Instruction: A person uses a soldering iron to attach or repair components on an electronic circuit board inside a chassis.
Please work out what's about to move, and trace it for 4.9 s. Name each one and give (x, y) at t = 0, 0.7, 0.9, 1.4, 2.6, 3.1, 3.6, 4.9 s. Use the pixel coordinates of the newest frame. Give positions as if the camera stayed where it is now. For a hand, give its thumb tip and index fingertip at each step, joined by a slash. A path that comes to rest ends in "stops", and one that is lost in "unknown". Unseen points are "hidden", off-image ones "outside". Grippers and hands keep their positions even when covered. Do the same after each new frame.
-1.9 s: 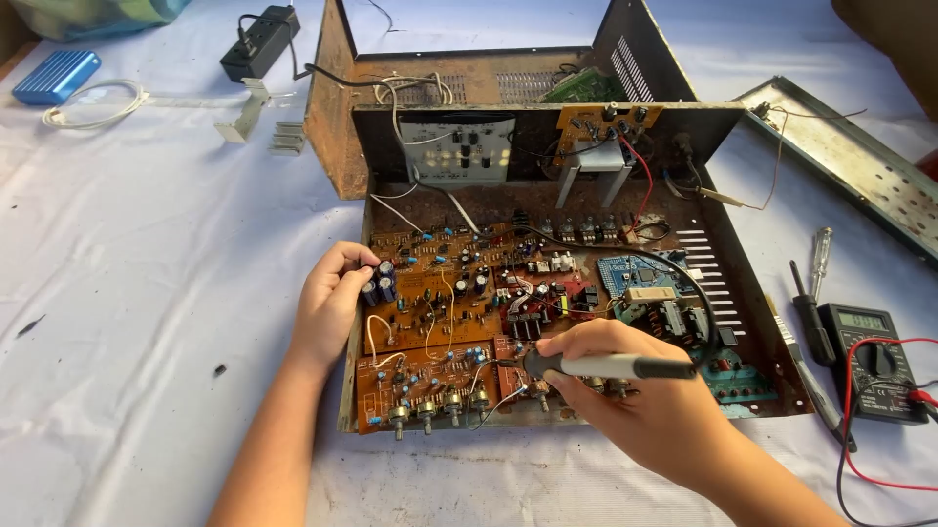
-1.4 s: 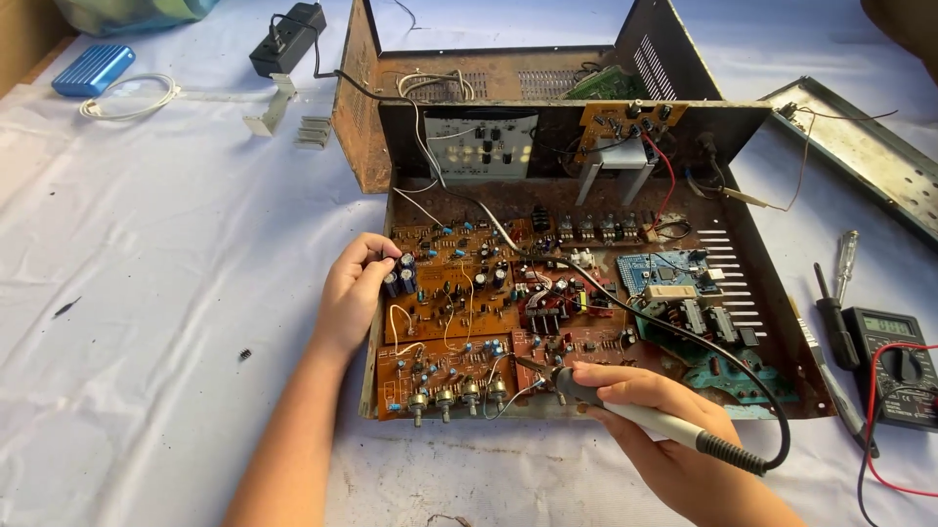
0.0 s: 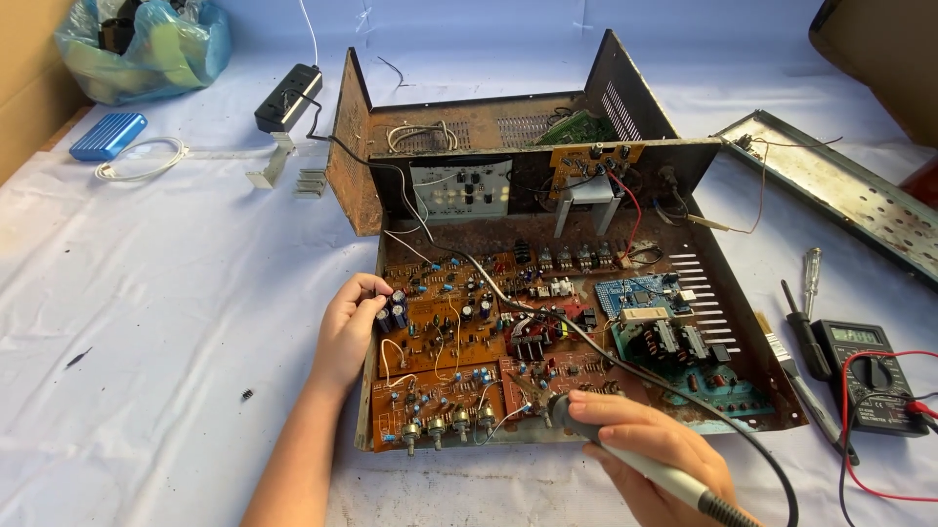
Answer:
gray and white soldering iron: (630, 454) (689, 359) (688, 358) (738, 336) (767, 375) (785, 342) (749, 361) (839, 121)
right hand: (592, 450)/(595, 437) (665, 379)/(669, 349) (665, 380)/(673, 346) (720, 370)/(731, 337) (774, 358)/(748, 367) (734, 438)/(754, 432) (764, 336)/(790, 287) (646, 399)/(656, 415)

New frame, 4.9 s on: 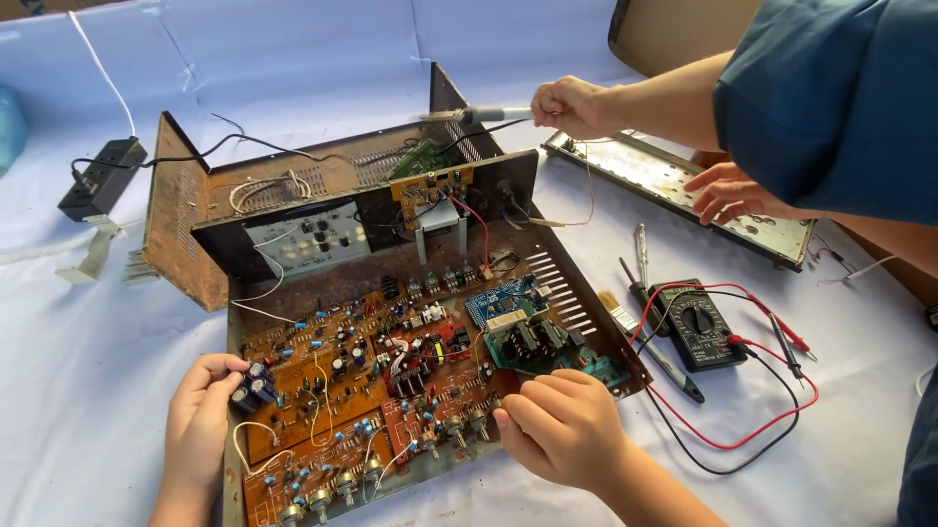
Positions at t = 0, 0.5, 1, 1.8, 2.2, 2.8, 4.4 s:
right hand: (502, 410)/(519, 421) (488, 419)/(524, 440) (481, 422)/(521, 443) (479, 424)/(519, 444) (477, 426)/(512, 441) (478, 427)/(514, 443) (486, 411)/(523, 430)

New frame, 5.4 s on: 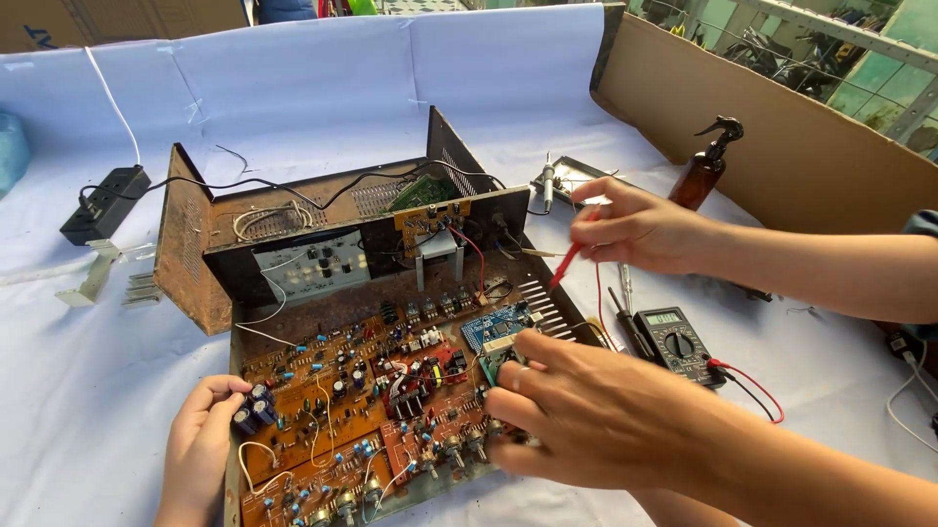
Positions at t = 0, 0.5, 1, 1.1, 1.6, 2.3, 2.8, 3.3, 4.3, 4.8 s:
gray and white soldering iron: (548, 183) (548, 183) (548, 183) (548, 183) (548, 183) (548, 183) (544, 180) (549, 174) (572, 120) (603, 242)
right hand: (526, 426)/(518, 426) (499, 411)/(491, 390) (521, 433)/(544, 449) (523, 433)/(545, 451) (567, 376)/(565, 394) (573, 233)/(567, 213) (566, 212)/(547, 177) (573, 199)/(551, 179) (579, 146)/(547, 119) (614, 245)/(586, 227)

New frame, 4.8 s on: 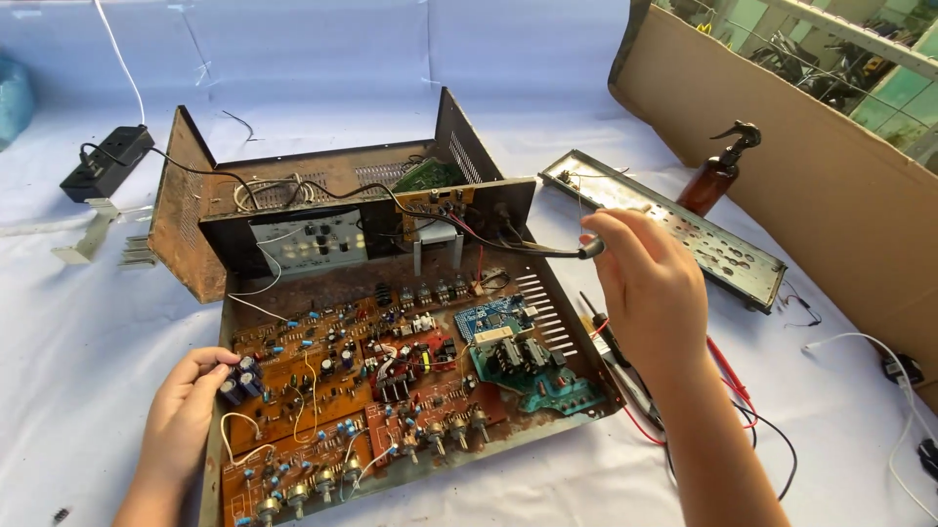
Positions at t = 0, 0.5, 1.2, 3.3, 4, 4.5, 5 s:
gray and white soldering iron: (601, 244) (617, 396) (609, 332) (490, 361) (501, 389) (516, 408) (521, 395)
right hand: (612, 248)/(586, 227) (583, 369)/(566, 346) (602, 319)/(592, 320) (550, 424)/(548, 414) (540, 411)/(550, 398) (542, 400)/(553, 391) (548, 399)/(563, 384)

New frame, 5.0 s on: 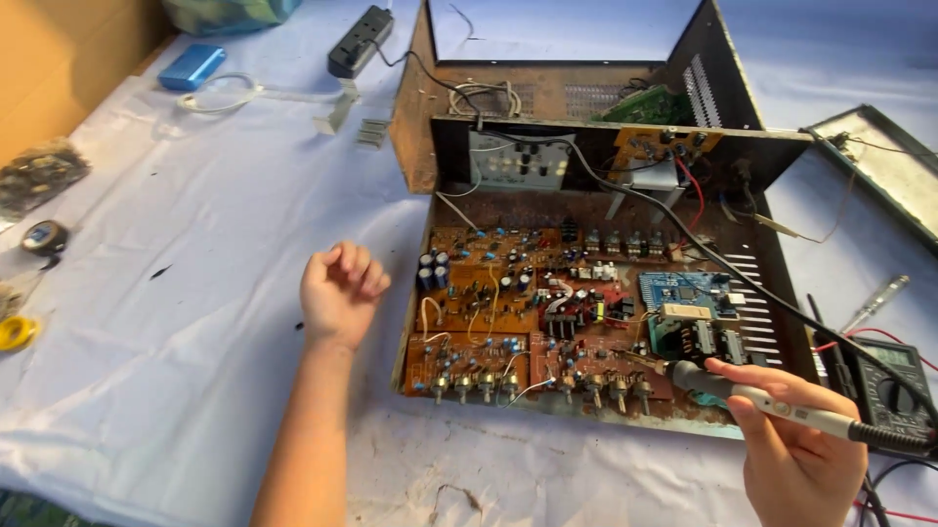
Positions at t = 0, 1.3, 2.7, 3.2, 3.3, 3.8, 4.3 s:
gray and white soldering iron: (762, 400) (675, 395) (655, 424) (662, 435) (661, 434) (689, 396) (685, 392)
left hand: (341, 254)/(343, 274) (407, 267)/(382, 290) (409, 263)/(383, 286) (409, 264)/(383, 290) (408, 263)/(384, 292) (409, 264)/(387, 296) (409, 264)/(389, 300)
right hand: (745, 400)/(775, 393) (662, 398)/(677, 386) (640, 423)/(654, 415) (649, 440)/(666, 425) (647, 438)/(663, 422) (683, 399)/(706, 374) (675, 395)/(697, 373)

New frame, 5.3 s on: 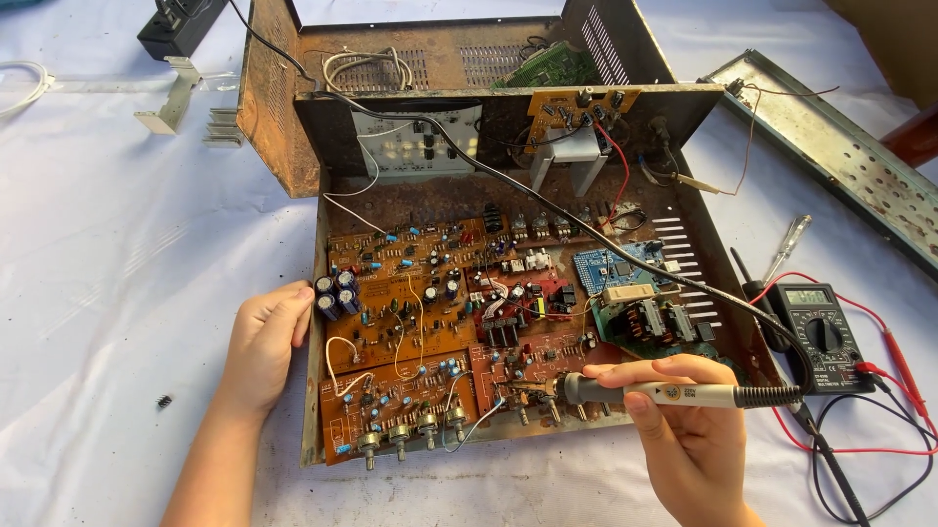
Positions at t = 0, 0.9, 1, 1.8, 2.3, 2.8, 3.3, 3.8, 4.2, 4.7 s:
gray and white soldering iron: (652, 394) (750, 384) (765, 381) (742, 388) (736, 386) (733, 384) (732, 387) (732, 395) (726, 394) (723, 395)
right hand: (643, 398)/(657, 371) (735, 385)/(785, 349) (749, 385)/(810, 349) (718, 390)/(762, 351) (713, 389)/(757, 347) (710, 387)/(760, 349) (710, 388)/(760, 350) (707, 396)/(760, 359) (704, 397)/(751, 361) (700, 397)/(744, 365)

